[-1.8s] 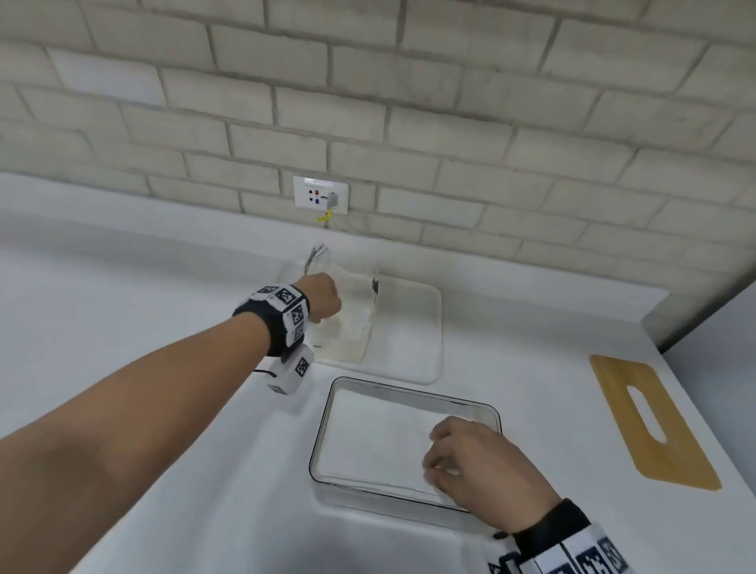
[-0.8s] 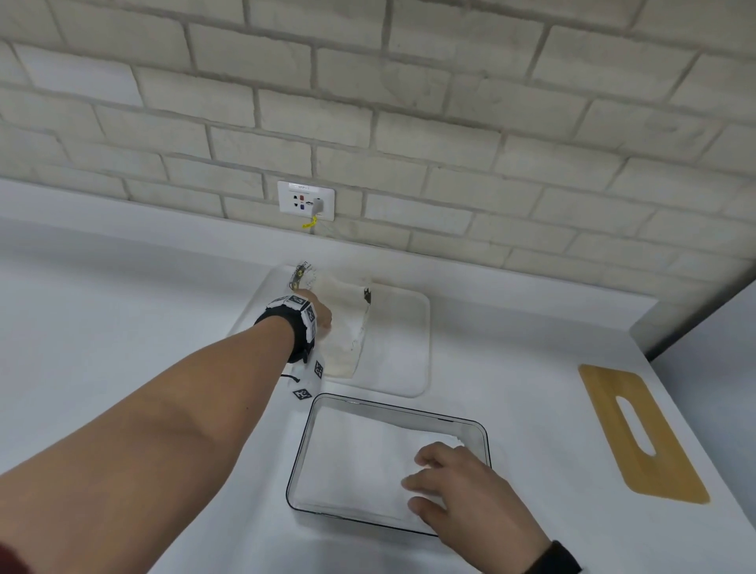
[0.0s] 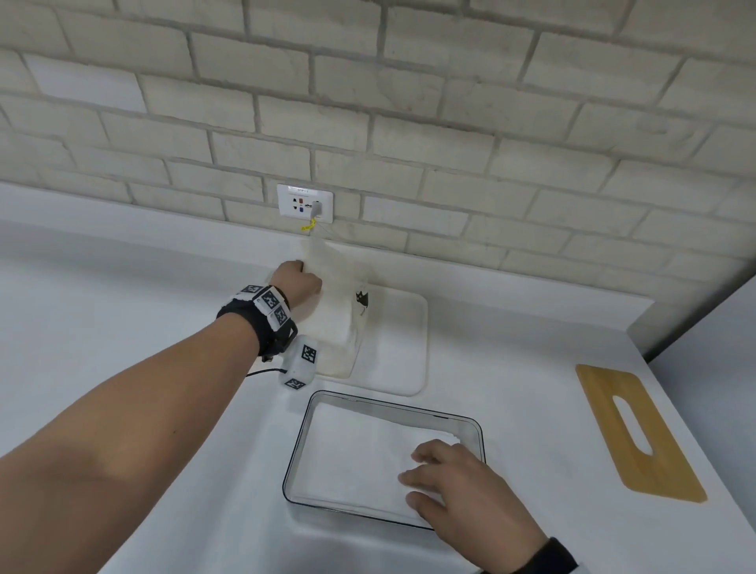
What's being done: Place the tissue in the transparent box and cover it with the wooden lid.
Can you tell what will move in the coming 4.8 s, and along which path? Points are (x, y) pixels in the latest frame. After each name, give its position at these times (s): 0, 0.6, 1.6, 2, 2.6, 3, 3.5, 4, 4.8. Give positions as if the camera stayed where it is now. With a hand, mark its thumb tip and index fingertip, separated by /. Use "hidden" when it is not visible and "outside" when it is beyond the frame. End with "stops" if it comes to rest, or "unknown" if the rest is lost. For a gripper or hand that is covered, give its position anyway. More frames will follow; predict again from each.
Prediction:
stack of white tissues: (328, 293) (403, 364) (383, 460) (380, 467) (378, 467) (378, 465) (377, 470) (381, 479) (383, 466)
left hand: (319, 284)/(313, 280) (366, 364)/(417, 316) (374, 415)/(389, 398) (360, 428)/(367, 411) (358, 426)/(365, 420) (361, 415)/(368, 414) (362, 431)/(370, 423) (352, 459)/(354, 458) (342, 479)/(359, 458)
right hand: (407, 489)/(392, 470) (456, 475)/(435, 455) (444, 433)/(451, 394) (429, 458)/(424, 435) (413, 488)/(404, 471) (414, 489)/(405, 468) (431, 444)/(424, 444) (427, 472)/(421, 464) (431, 486)/(415, 480)

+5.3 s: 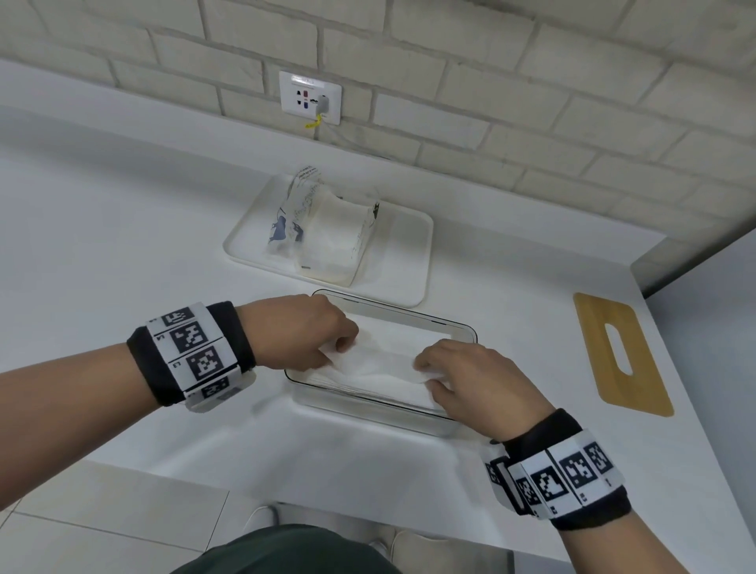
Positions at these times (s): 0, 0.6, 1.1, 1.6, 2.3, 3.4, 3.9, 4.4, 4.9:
stack of white tissues: (380, 365) (380, 364) (376, 364) (392, 361) (391, 364) (390, 345) (388, 344) (383, 347) (380, 339)
slotted wooden lid: (621, 353) (621, 353) (621, 353) (621, 353) (619, 341) (385, 340) (384, 343) (387, 347) (385, 341)
left hand: (322, 357)/(332, 349) (319, 331)/(336, 330) (330, 361)/(348, 336) (356, 358)/(367, 340) (357, 338)/(341, 348) (322, 339)/(316, 345) (326, 355)/(320, 354) (328, 354)/(332, 351) (324, 351)/(326, 350)
right hand: (433, 378)/(415, 368) (447, 368)/(436, 367) (415, 377)/(403, 345) (448, 356)/(442, 318) (588, 357)/(605, 373) (428, 420)/(410, 364) (418, 418)/(406, 366) (405, 345)/(388, 333) (389, 339)/(382, 334)

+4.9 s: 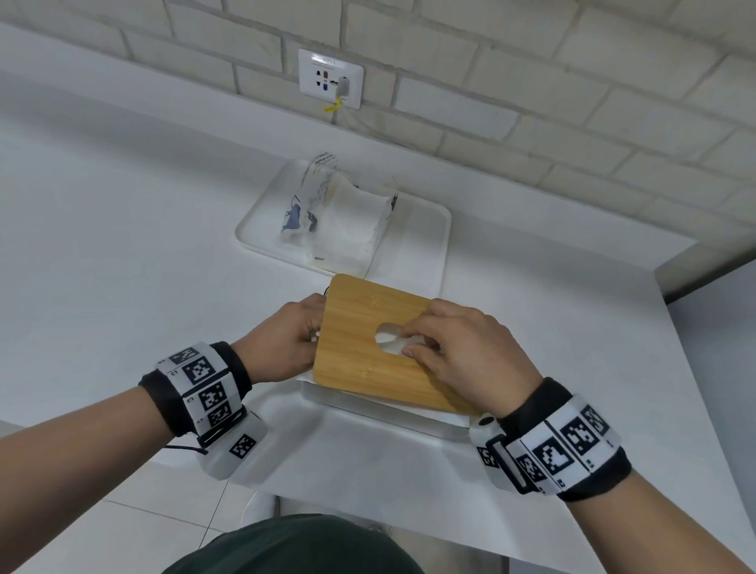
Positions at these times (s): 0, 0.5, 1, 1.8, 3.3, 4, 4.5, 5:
stack of white tissues: (395, 340) (389, 340) (379, 341) (384, 351) (381, 346) (383, 349) (393, 354) (394, 354)
slotted wooden lid: (402, 344) (393, 344) (390, 343) (395, 355) stops
left hand: (336, 349)/(337, 347) (309, 334)/(345, 305) (327, 324)/(324, 284) (356, 391)/(364, 313) (346, 401)/(352, 350) (372, 349)/(382, 319) (372, 354)/(367, 346) (380, 351)/(364, 347)
right hand: (404, 342)/(397, 335) (411, 338)/(416, 347) (403, 352)/(411, 355) (406, 365)/(409, 369) (401, 363)/(399, 367) (408, 355)/(404, 359) (417, 362)/(413, 357) (410, 361)/(408, 354)

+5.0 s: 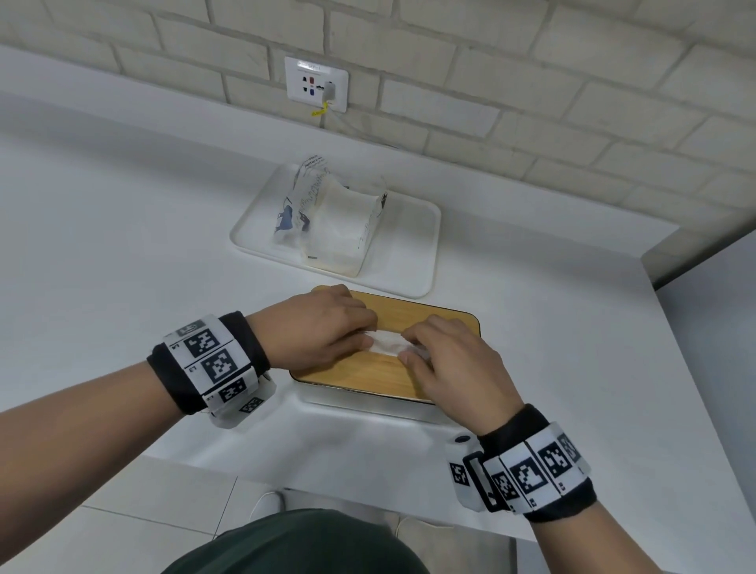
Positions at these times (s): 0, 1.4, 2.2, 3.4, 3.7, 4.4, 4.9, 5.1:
stack of white tissues: (387, 343) (391, 344) (392, 342) (393, 342) (411, 354) (549, 288) (528, 217) (529, 205)
slotted wooden lid: (386, 346) (386, 346) (386, 346) (390, 342) (409, 354) (548, 288) (527, 219) (529, 208)
transparent box: (380, 391) (380, 391) (380, 391) (386, 387) (403, 402) (531, 329) (516, 251) (517, 240)
left hand: (373, 339)/(358, 338) (381, 346)/(373, 337) (371, 333)/(361, 333) (334, 370)/(317, 282) (347, 405)/(337, 288) (485, 316)/(495, 244) (479, 249)/(470, 213) (482, 235)/(466, 209)
right hand: (403, 349)/(401, 343) (417, 349)/(414, 344) (421, 346)/(424, 341) (447, 383)/(475, 325) (448, 436)/(493, 348) (580, 351)/(623, 289) (558, 260)/(575, 222) (554, 246)/(575, 213)

